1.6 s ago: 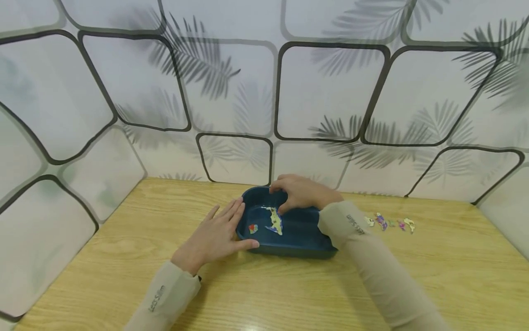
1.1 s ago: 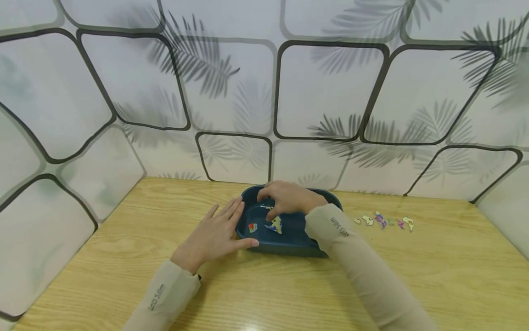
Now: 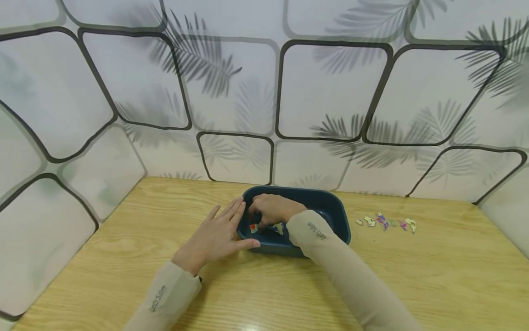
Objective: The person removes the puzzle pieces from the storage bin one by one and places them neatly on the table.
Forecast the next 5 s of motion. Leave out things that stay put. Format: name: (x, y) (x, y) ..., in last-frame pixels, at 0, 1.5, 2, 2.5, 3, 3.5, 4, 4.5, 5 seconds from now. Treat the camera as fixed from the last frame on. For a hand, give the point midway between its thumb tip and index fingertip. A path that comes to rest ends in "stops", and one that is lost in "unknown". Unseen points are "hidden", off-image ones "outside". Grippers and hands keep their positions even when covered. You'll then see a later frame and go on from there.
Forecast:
small red and pale blue puzzle piece: (254, 228) (258, 221) (264, 212) (275, 210) (285, 204) (301, 200) (316, 197) (330, 198) (346, 198)
right hand: (254, 227) (258, 223) (266, 216) (278, 212) (287, 205) (303, 201) (317, 199) (331, 199) (345, 200)

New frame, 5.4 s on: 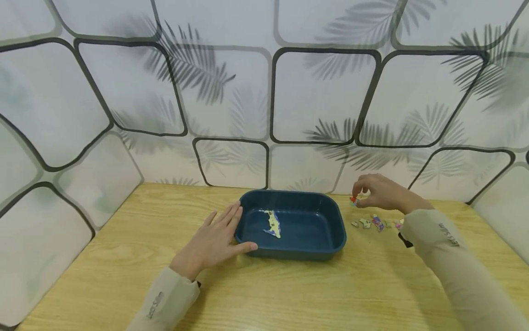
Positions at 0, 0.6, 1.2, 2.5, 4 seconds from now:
small red and pale blue puzzle piece: (353, 200) (372, 205) (390, 210) (418, 226) hidden
right hand: (353, 203) (371, 208) (389, 213) (417, 227) (352, 193)

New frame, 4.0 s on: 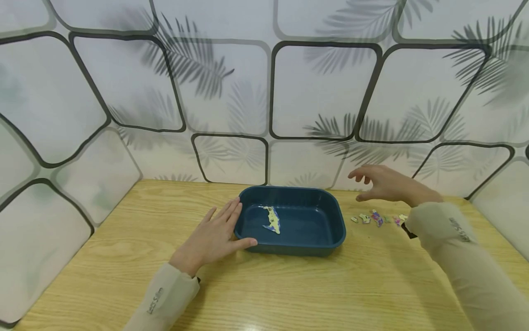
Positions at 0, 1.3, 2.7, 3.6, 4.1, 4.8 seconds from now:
large yellow and blue puzzle piece: (273, 220) (273, 220) (273, 220) (273, 220) (272, 220) (278, 210)
right hand: (351, 189) (282, 204) (273, 219) (272, 222) (270, 223) (275, 212)

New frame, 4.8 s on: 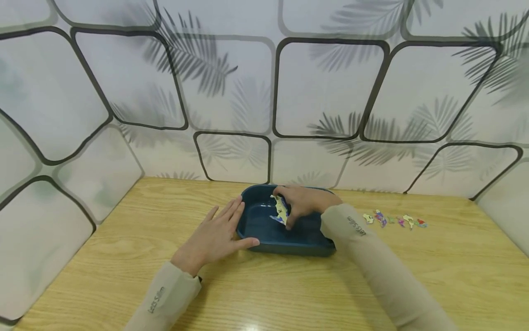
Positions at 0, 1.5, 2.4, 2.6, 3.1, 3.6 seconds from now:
large yellow and blue puzzle piece: (280, 210) (326, 193) (366, 196) (371, 198) (386, 203) hidden
right hand: (278, 211) (322, 193) (362, 196) (367, 198) (381, 202) unknown

